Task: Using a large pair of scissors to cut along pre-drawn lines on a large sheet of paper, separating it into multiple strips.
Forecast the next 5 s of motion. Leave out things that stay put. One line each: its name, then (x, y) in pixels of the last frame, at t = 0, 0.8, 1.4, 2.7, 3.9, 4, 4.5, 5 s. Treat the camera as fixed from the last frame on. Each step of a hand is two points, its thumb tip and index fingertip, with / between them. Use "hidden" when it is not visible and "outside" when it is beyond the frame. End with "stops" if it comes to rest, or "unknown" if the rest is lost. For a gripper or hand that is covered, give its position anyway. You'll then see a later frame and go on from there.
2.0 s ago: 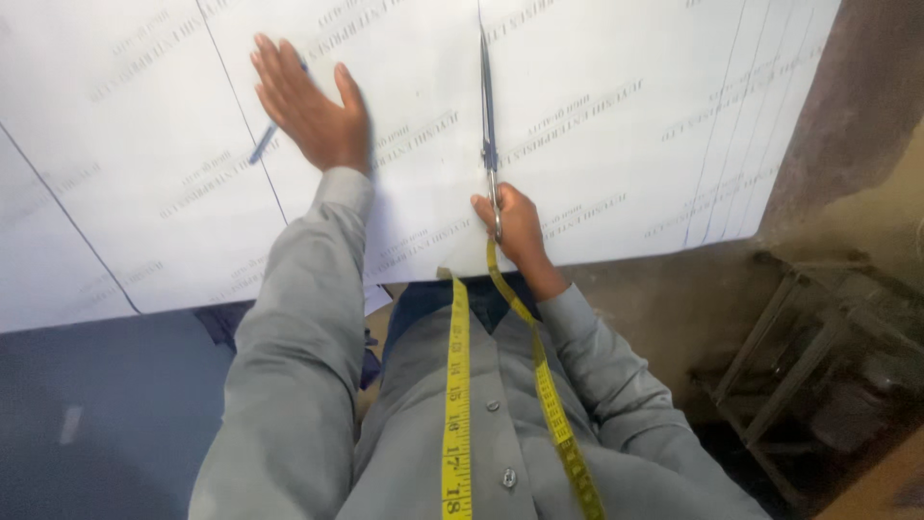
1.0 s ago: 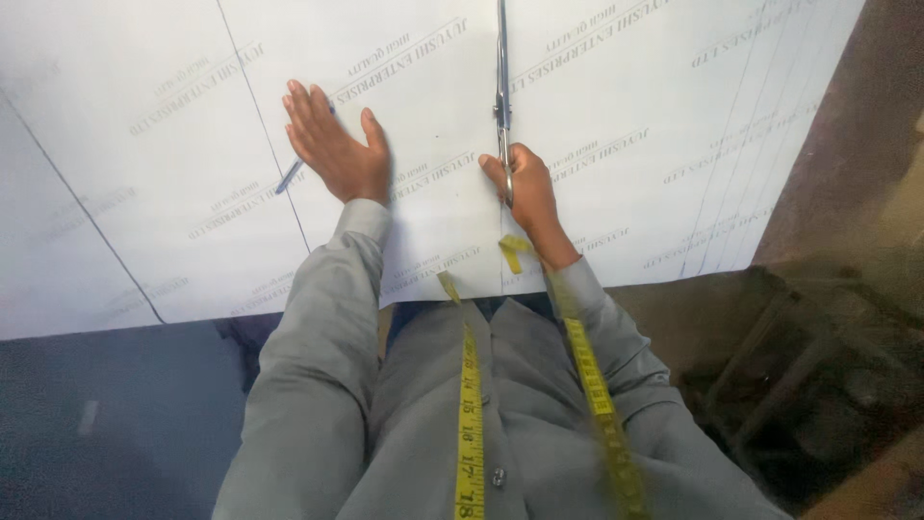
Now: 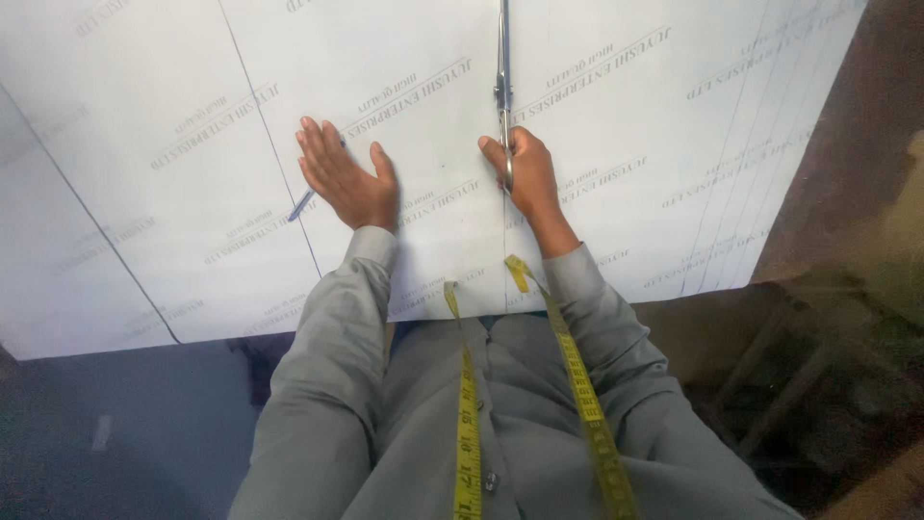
large metal scissors: (504, 95) (500, 41) outside outside outside outside outside outside
right hand: (484, 148)/(500, 168) (483, 97)/(498, 120) (476, 35)/(508, 62) outside outside outside outside outside

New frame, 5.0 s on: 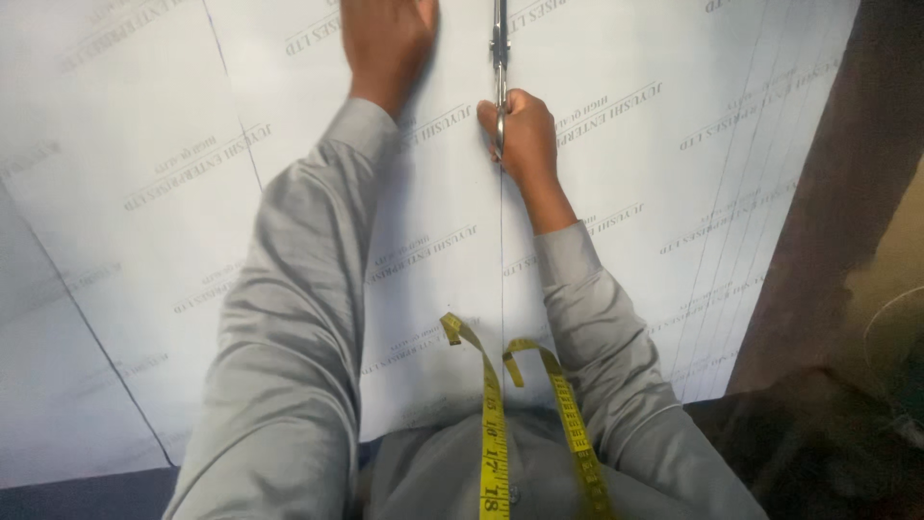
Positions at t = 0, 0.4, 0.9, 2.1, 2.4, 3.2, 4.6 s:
large metal scissors: (500, 58) (505, 159) (528, 362) (670, 456) (671, 457) (698, 447) (691, 502)
left hand: outside/(413, 5) (485, 253)/(460, 206) (496, 415)/(473, 369) (528, 446)/(507, 434) (588, 452)/(585, 441) (648, 407)/(649, 394) (645, 430)/(661, 434)
right hand: (488, 119)/(513, 131) (486, 217)/(500, 231) (513, 414)/(530, 405) (646, 490)/(649, 492) (652, 497)/(651, 500) (682, 493)/(680, 491) outside

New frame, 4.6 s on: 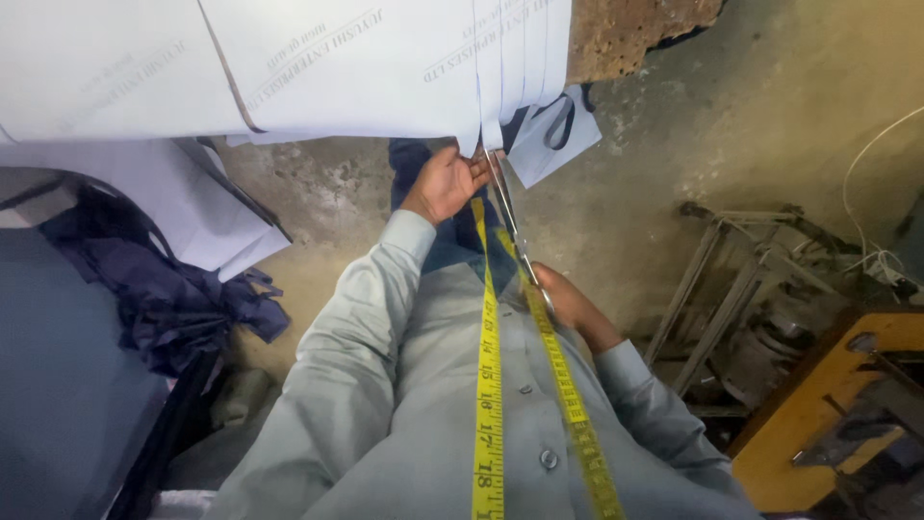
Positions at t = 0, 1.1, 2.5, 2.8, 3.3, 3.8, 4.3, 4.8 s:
large metal scissors: (515, 234) (484, 162) (482, 129) (479, 122) (478, 91) (475, 71) (475, 53) (474, 15)
right hand: (517, 295)/(516, 291) (472, 217)/(480, 223) (466, 180)/(480, 187) (462, 173)/(476, 182) (465, 140)/(481, 152) (463, 118)/(477, 131) (475, 113)/(477, 124) (460, 64)/(470, 79)

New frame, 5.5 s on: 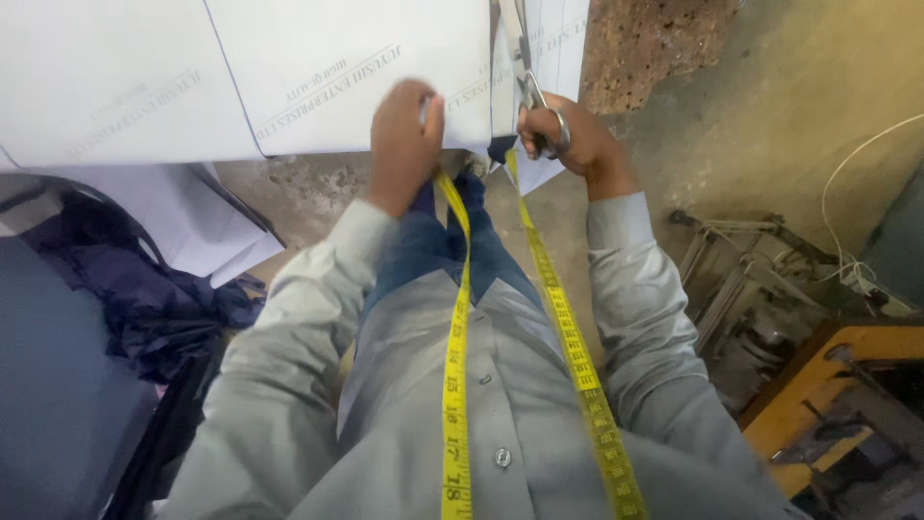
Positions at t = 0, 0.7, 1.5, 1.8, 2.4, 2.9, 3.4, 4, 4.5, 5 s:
large metal scissors: (524, 72) (497, 19) outside outside outside outside outside outside outside outside
left hand: (439, 109)/(434, 111) (505, 153)/(504, 78) (506, 144)/(510, 84) (506, 144)/(510, 85) (497, 148)/(509, 84) (499, 151)/(508, 87) (498, 149)/(509, 82) (501, 139)/(510, 78) (498, 147)/(510, 86) (501, 148)/(512, 81)
right hand: (519, 124)/(533, 147) (485, 58)/(492, 80) (470, 3)/(489, 29) (479, 13)/(495, 35) outside outside outside outside outside outside

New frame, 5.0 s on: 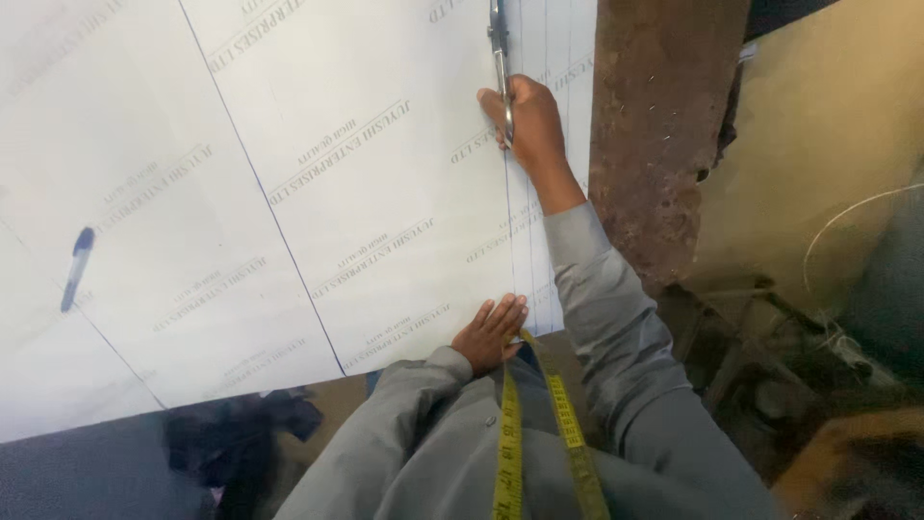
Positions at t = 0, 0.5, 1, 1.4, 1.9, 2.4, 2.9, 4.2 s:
large metal scissors: (500, 49) (502, 21) outside outside outside (504, 80) (537, 272) (567, 395)
left hand: (526, 354)/(532, 315) (528, 355)/(531, 315) (526, 353)/(531, 314) (528, 352)/(534, 314) (531, 354)/(534, 314) (525, 353)/(533, 313) (527, 340)/(534, 312) (544, 364)/(540, 351)
right hand: (484, 102)/(506, 121) (480, 42)/(505, 64) (511, 8)/(516, 16) outside outside (511, 80)/(520, 95) (522, 312)/(543, 313) (570, 444)/(571, 443)

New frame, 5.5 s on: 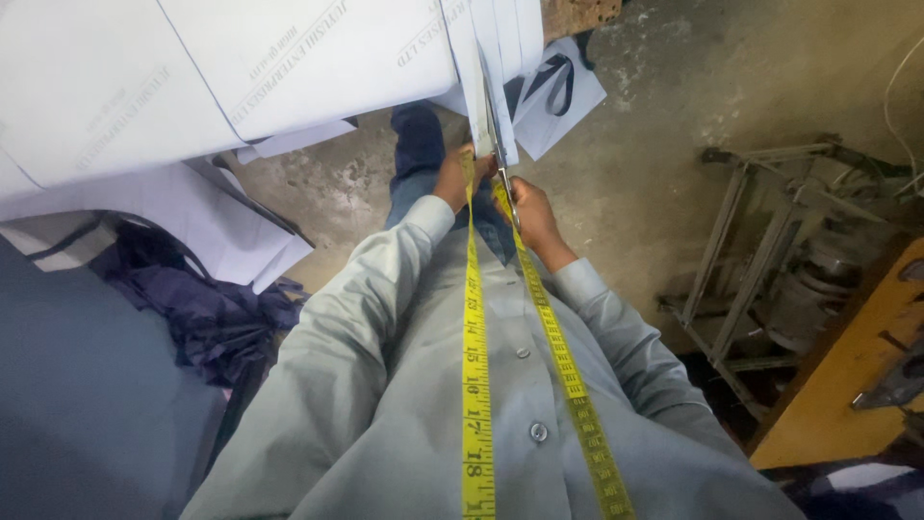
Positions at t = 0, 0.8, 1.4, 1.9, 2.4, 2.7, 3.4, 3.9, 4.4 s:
large metal scissors: (498, 149) (488, 104) (481, 67) (477, 33) (472, 13) outside outside outside outside
narrow white paper strip: (468, 79) (468, 72) (464, 66) (468, 60) (465, 55) (463, 53) (463, 37) (466, 41) (460, 12)
left hand: (505, 159)/(504, 149) (479, 137)/(494, 136) (506, 159)/(501, 156) (503, 160)/(499, 154) (503, 160)/(495, 159) (500, 158)/(501, 156) (500, 157)/(503, 157) (488, 161)/(487, 173) (497, 151)/(499, 142)
right hand: (500, 209)/(500, 206) (496, 153)/(491, 162) (481, 128)/(485, 135) (489, 81)/(482, 93) (475, 68)/(478, 82) (461, 19)/(462, 34) outside outside outside

